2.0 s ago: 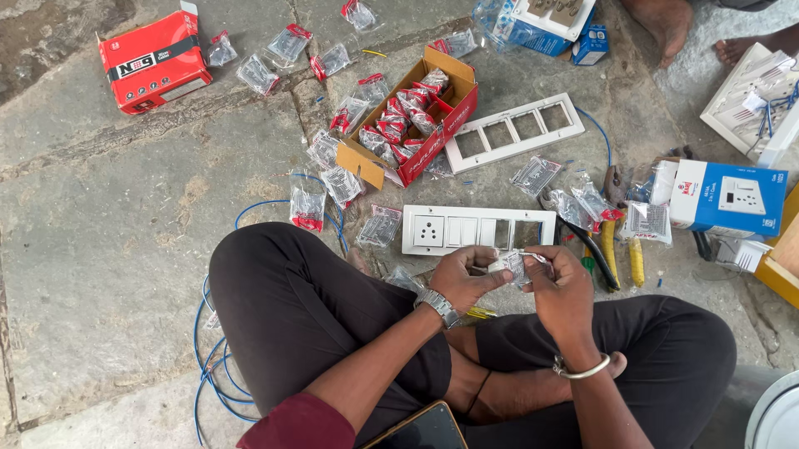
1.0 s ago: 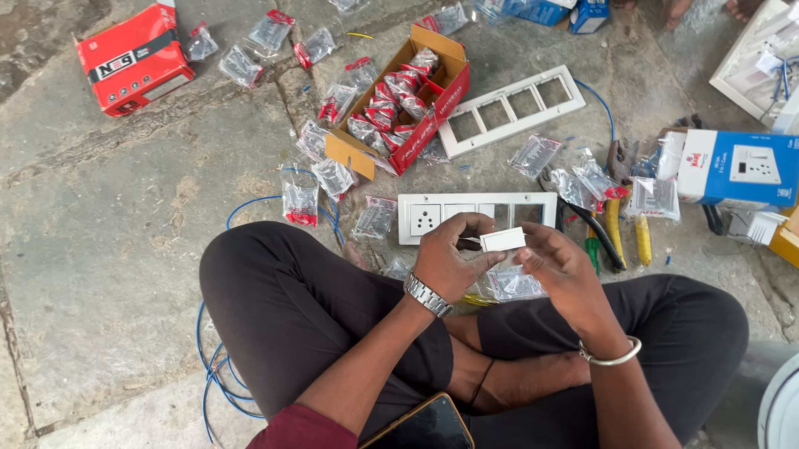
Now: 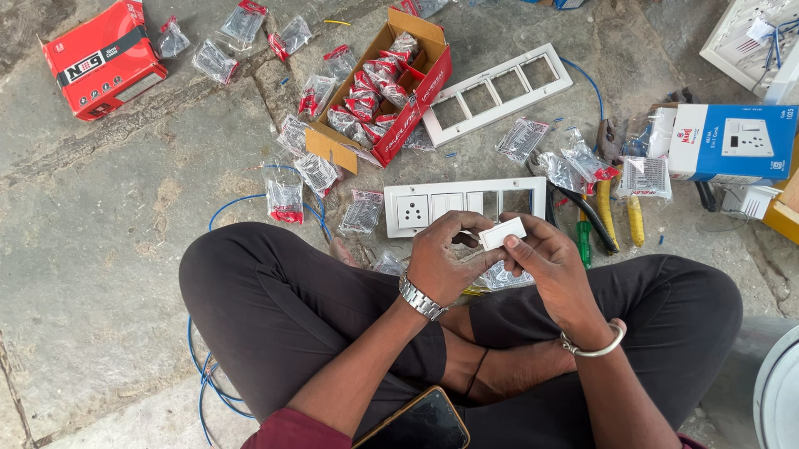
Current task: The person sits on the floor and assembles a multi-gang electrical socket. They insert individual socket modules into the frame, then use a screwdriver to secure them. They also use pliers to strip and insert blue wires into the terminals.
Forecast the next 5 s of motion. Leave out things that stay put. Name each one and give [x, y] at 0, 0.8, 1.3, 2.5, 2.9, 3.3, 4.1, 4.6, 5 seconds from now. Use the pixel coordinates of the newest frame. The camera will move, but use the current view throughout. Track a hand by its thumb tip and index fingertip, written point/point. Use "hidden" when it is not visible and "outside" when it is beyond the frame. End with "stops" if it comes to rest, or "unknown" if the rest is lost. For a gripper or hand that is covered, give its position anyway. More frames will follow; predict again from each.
white multi-gang socket plate: [464, 206] [464, 206] [464, 206] [460, 214] [464, 215] [467, 214] [461, 226] stops
white switch module: [502, 233] [502, 234] [506, 265] [491, 216] [494, 219] [493, 218] [488, 227] stops
left hand: [501, 255]/[486, 226] [507, 259]/[486, 237] [499, 277]/[504, 255] [469, 244]/[487, 182] [468, 241]/[483, 188] [472, 245]/[482, 188] [362, 123]/[365, 106] [380, 129]/[380, 127] [438, 146]/[442, 143]
right hand: [509, 240]/[502, 220] [504, 247]/[509, 217] [506, 268]/[499, 258] [490, 206]/[494, 197] [494, 210]/[509, 189] [489, 210]/[496, 188] [506, 197]/[508, 183] [495, 200]/[495, 187] [496, 185]/[496, 154]

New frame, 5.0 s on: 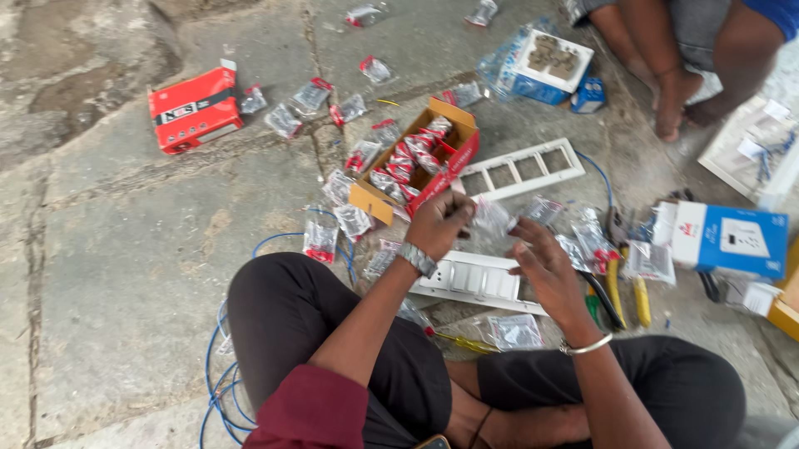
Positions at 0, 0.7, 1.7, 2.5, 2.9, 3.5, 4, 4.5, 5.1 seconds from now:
white switch module: [492, 220] [490, 251] [484, 242] [507, 226] [504, 230] [486, 234] [480, 243] [478, 240] [496, 242]
clear plastic wrapper: [492, 220] [489, 251] [486, 243] [508, 222] [504, 227] [485, 229] [480, 238] [478, 238] [496, 241]
left hand: [468, 209]/[471, 207] [499, 254]/[489, 240] [494, 237]/[491, 229] [494, 238]/[491, 228] [493, 243]/[490, 233] [481, 238]/[480, 237] [472, 230]/[474, 246] [457, 225]/[465, 225] [483, 229]/[489, 238]
right hand: [518, 246]/[518, 221] [504, 255]/[506, 247] [514, 253]/[508, 253] [538, 239]/[532, 238] [527, 245]/[524, 244] [495, 265]/[491, 245] [499, 269]/[497, 261] [502, 257]/[506, 253] [519, 249]/[523, 233]

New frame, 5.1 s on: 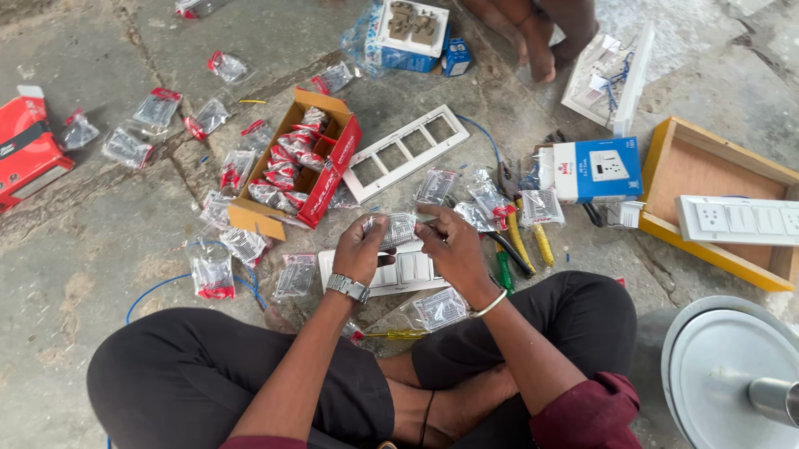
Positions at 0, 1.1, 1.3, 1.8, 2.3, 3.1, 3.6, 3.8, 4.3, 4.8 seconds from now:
white switch module: [397, 228] [395, 223] [396, 222] [406, 222] [440, 207] [416, 218] [423, 226] [444, 238] [436, 264] [435, 265]
clear plastic wrapper: [395, 228] [381, 225] [378, 223] [384, 224] [313, 250] [171, 301] stops
left hand: [381, 218]/[391, 225] [377, 222]/[381, 219] [374, 221]/[369, 212] [389, 211]/[387, 207] [255, 194]/[191, 175] [416, 244]/[408, 216] [425, 251]/[408, 215] [428, 298]/[411, 224] [419, 291]/[418, 235] [414, 289]/[419, 237]
right hand: [419, 231]/[419, 213] [419, 228]/[411, 223] [417, 230]/[413, 222] [423, 227]/[415, 227] [460, 204]/[451, 200] [424, 226]/[421, 203] [434, 216]/[429, 208] [449, 231]/[446, 225] [438, 260]/[436, 250] [436, 257]/[442, 250]

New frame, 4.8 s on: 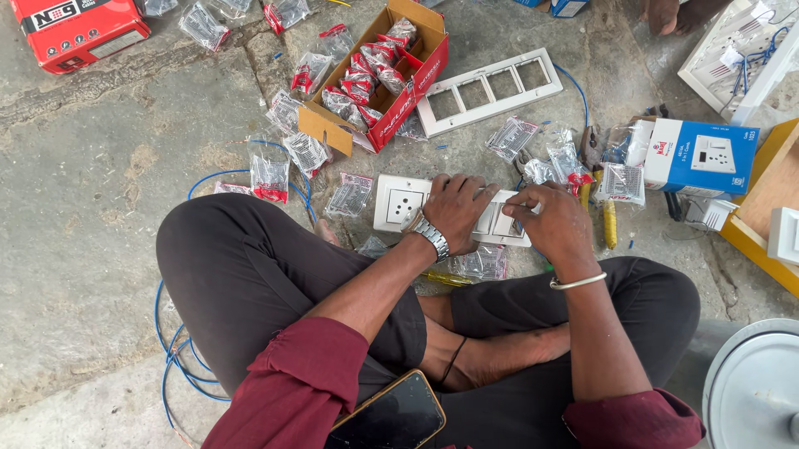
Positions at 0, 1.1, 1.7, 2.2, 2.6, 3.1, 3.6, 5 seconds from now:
white switch module: hidden hidden [466, 220] [465, 224] [482, 220] stops
white switch module: [504, 221] [496, 224] [485, 222] [485, 225] [493, 224] stops
left hand: [472, 240]/[493, 187] [474, 241]/[490, 189] [370, 124]/[377, 122] [362, 109]/[364, 105] [345, 92]/[344, 92] [467, 164]/[470, 159] [486, 172]/[485, 156] [485, 191]/[500, 168]
right hand: [509, 212]/[515, 206] [498, 214]/[512, 191] [500, 210]/[506, 189] [502, 207]/[504, 191] [504, 206]/[506, 187] [502, 185]/[513, 161] [516, 181]/[512, 180] [535, 182]/[526, 179]

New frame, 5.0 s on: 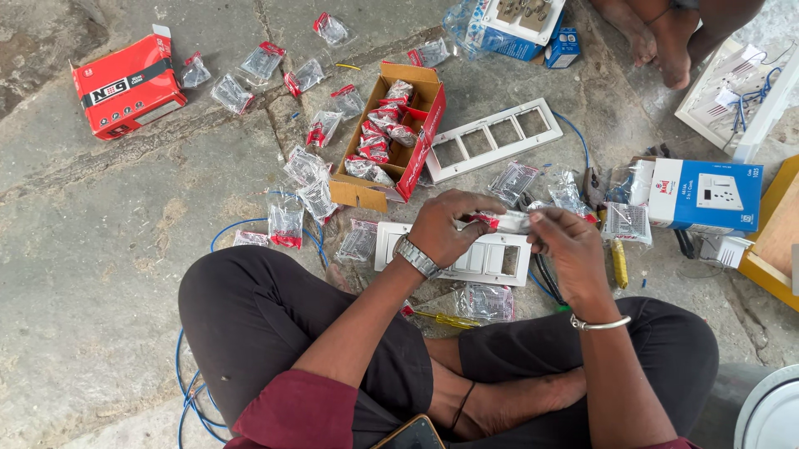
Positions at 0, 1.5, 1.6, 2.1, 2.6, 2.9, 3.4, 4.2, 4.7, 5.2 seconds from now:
white switch module: [509, 222] [500, 202] [500, 206] [501, 212] [496, 215] [495, 221] [496, 217] [495, 223] [496, 222] [506, 223]
clear plastic wrapper with red strip: [502, 222] [508, 206] [509, 209] [512, 215] [509, 218] [505, 224] [505, 220] [346, 235] stops
left hand: [488, 228]/[501, 207] [490, 207]/[479, 179] [491, 210]/[482, 184] [486, 210]/[487, 188] [483, 208]/[489, 194] [481, 209]/[491, 199] [479, 205]/[486, 196] [498, 239]/[498, 213] [489, 233]/[501, 206] [508, 238]/[514, 212]
right hand: [538, 217]/[529, 214] [553, 218]/[543, 216] [565, 220]/[552, 219] [530, 227]/[524, 220] [516, 228]/[511, 225] [513, 228]/[507, 219] [510, 232]/[511, 212] [517, 235]/[523, 211] [504, 233]/[506, 213] [514, 232]/[519, 218]

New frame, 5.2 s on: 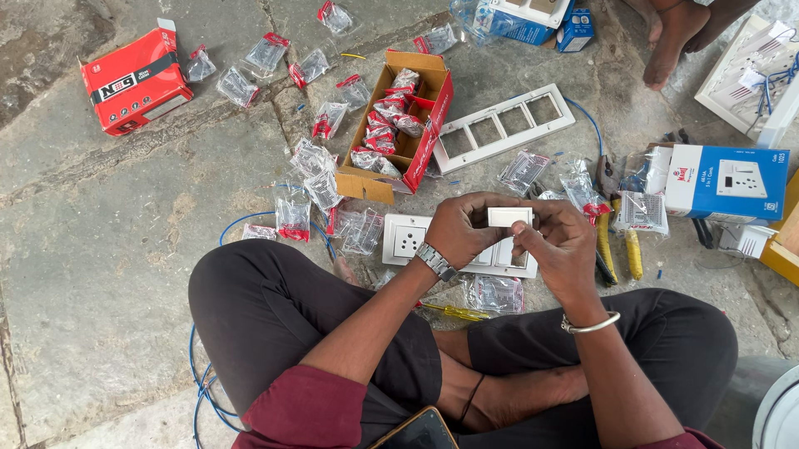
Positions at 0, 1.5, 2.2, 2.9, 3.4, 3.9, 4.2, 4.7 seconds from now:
white multi-gang socket plate: [459, 247] [457, 243] [464, 239] [456, 229] [498, 237] [470, 218] [476, 230] [470, 223]
white switch module: [484, 254] hidden hidden hidden [503, 240] hidden hidden hidden
white switch module: [503, 253] [505, 250] [508, 239] [502, 227] [526, 244] hidden hidden hidden
white switch module: [509, 217] [521, 253] [526, 238] [518, 225] [545, 246] hidden hidden hidden
left hand: [512, 232]/[518, 206] [488, 280]/[498, 219] [497, 275]/[496, 210] [492, 260]/[494, 193] [453, 189]/[456, 231] [451, 218]/[438, 230] [445, 222]/[431, 245] [445, 221]/[427, 237]
right hand: [518, 226]/[524, 212] [520, 244]/[531, 237] [527, 233]/[538, 217] [515, 235]/[520, 215] [536, 257]/[552, 239] [476, 301]/[477, 278] [467, 336]/[473, 313] [460, 322]/[462, 306]

